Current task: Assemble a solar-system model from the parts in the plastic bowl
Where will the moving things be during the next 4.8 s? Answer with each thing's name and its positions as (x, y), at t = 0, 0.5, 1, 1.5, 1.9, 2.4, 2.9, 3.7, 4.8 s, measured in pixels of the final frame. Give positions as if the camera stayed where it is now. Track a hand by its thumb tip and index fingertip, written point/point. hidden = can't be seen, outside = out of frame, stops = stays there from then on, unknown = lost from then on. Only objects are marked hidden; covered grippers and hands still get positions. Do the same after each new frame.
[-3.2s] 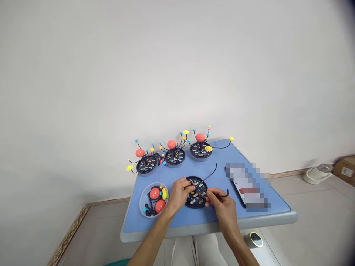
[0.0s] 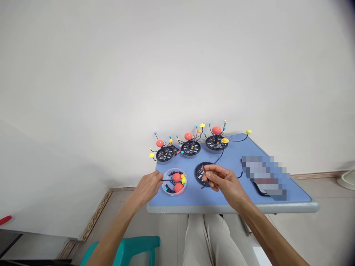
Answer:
thin curved black rod: (205, 177) (218, 176) (250, 196) (241, 201) (236, 202) (238, 201) (234, 201) (227, 198) (186, 168)
long flat black link: (166, 180) (189, 189) (200, 196) (201, 203) (202, 202) (203, 205) (203, 202) (203, 202) (198, 166)
left hand: (161, 179)/(163, 183) (179, 189)/(185, 188) (191, 202)/(194, 194) (189, 206)/(192, 201) (191, 207)/(193, 201) (193, 210)/(192, 201) (191, 206)/(192, 200) (193, 204)/(194, 200) (204, 161)/(205, 161)
right hand: (206, 172)/(203, 170) (213, 178)/(211, 176) (252, 199)/(241, 191) (241, 199)/(231, 198) (235, 201)/(226, 199) (239, 199)/(233, 197) (233, 200)/(226, 199) (222, 197)/(217, 198) (214, 164)/(207, 160)

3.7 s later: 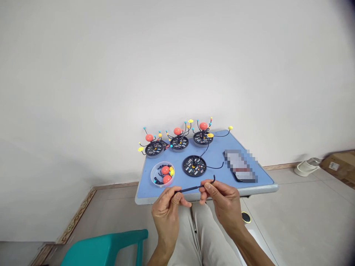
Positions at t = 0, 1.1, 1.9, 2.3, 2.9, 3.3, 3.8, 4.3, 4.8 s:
thin curved black rod: (209, 183) (174, 163) (175, 159) stops
long flat black link: (189, 189) (185, 158) (186, 157) (189, 160) stops
thin curved black rod: hidden hidden hidden hidden hidden hidden (159, 164) (158, 162) (167, 162)
left hand: (179, 191)/(181, 188) (191, 154)/(192, 154) (190, 153)/(190, 158) (192, 156)/(192, 161) (147, 181)/(149, 180) (153, 183)/(158, 182) (148, 174)/(152, 172) (155, 163)/(157, 168) (151, 176)/(157, 179)
right hand: (205, 183)/(201, 184) (199, 157)/(194, 154) (196, 159)/(192, 162) (197, 161)/(196, 166) (171, 168)/(170, 172) (159, 174)/(158, 177) (162, 164)/(163, 169) (159, 162)/(157, 160) (166, 161)/(168, 163)

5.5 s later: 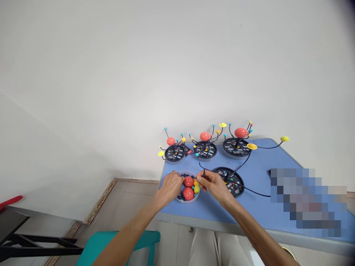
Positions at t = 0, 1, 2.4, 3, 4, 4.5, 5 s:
thin curved black rod: (200, 177) (204, 175) (243, 200) (249, 214) (253, 205) (246, 156) (244, 184)
medium flat black link: hidden (179, 184) (213, 210) (210, 214) (227, 214) (236, 166) (233, 174)
left hand: (178, 183)/(182, 184) (173, 181)/(175, 185) (203, 213)/(208, 207) (196, 214)/(202, 212) (224, 219)/(225, 214) (233, 172)/(231, 163) (225, 173)/(227, 167)
right hand: (195, 176)/(198, 181) (200, 175)/(201, 183) (242, 200)/(233, 206) (246, 212)/(240, 225) (251, 207)/(243, 211) (244, 154)/(244, 162) (240, 177)/(237, 179)

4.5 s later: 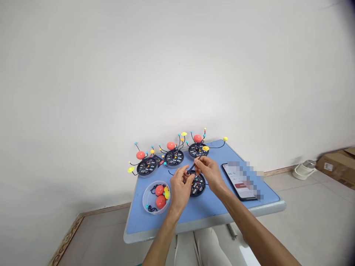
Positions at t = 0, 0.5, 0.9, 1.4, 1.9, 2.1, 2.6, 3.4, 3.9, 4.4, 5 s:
thin curved black rod: (198, 159) (201, 182) (196, 191) (190, 201) stops
medium flat black link: (191, 168) (192, 176) (192, 181) (191, 185) stops
short curved black rod: hidden hidden hidden hidden hidden hidden (163, 196) (180, 197) (183, 199) (183, 197) (188, 221)
short flat black link: hidden hidden hidden hidden hidden hidden hidden hidden hidden (150, 199) (184, 203)
left hand: (191, 174)/(189, 167) (188, 177)/(190, 171) (191, 173)/(192, 171) (191, 181)/(193, 182) (168, 179)/(172, 180) (147, 194)/(151, 199) (149, 196)/(149, 201) (148, 203)/(151, 211) (146, 202)/(153, 205) (151, 198)/(153, 199) (184, 204)/(186, 203)
right hand: (194, 158)/(197, 164) (196, 177)/(194, 180) (195, 184)/(189, 187) (191, 192)/(188, 196) (198, 196)/(192, 190) (166, 215)/(162, 222) (164, 194)/(161, 198) (181, 199)/(178, 198) (182, 199)/(179, 201) (182, 196)/(181, 200) (188, 217)/(189, 231)

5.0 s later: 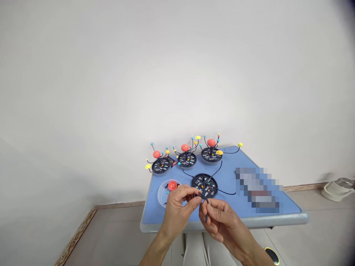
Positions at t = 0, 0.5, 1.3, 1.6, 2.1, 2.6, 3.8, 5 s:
short curved black rod: (206, 209) (201, 205) (222, 194) (219, 196) (218, 197) (214, 189) (207, 172) (207, 170)
short flat black link: (200, 196) (193, 196) (202, 196) (204, 198) (205, 198) (206, 193) (204, 177) (205, 178)
left hand: (201, 196)/(202, 196) (196, 195)/(199, 207) (197, 195)/(201, 194) (202, 198)/(204, 196) (202, 198)/(205, 197) (206, 193)/(205, 188) (203, 180)/(206, 180) (163, 190)/(167, 194)
right hand: (206, 205)/(206, 218) (206, 210)/(201, 203) (219, 198)/(217, 205) (217, 200)/(215, 209) (217, 199)/(216, 209) (211, 188)/(211, 197) (208, 171)/(206, 173) (187, 220)/(186, 227)

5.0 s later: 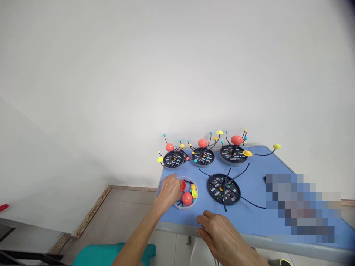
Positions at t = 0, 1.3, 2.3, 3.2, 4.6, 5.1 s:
small bent black rod: hidden (193, 185) (232, 225) (265, 217) (266, 229) (254, 190)
stubby black link: hidden hidden hidden (237, 227) (242, 234) (240, 187)
left hand: (175, 186)/(179, 190) (184, 191)/(186, 193) (182, 181)/(183, 182) (238, 232)/(244, 225) (244, 238)/(249, 233) (239, 188)/(243, 183)
right hand: (203, 227)/(200, 233) (190, 186)/(192, 198) (230, 215)/(221, 218) (269, 213)/(259, 219) (265, 227)/(260, 234) (251, 191)/(250, 192)

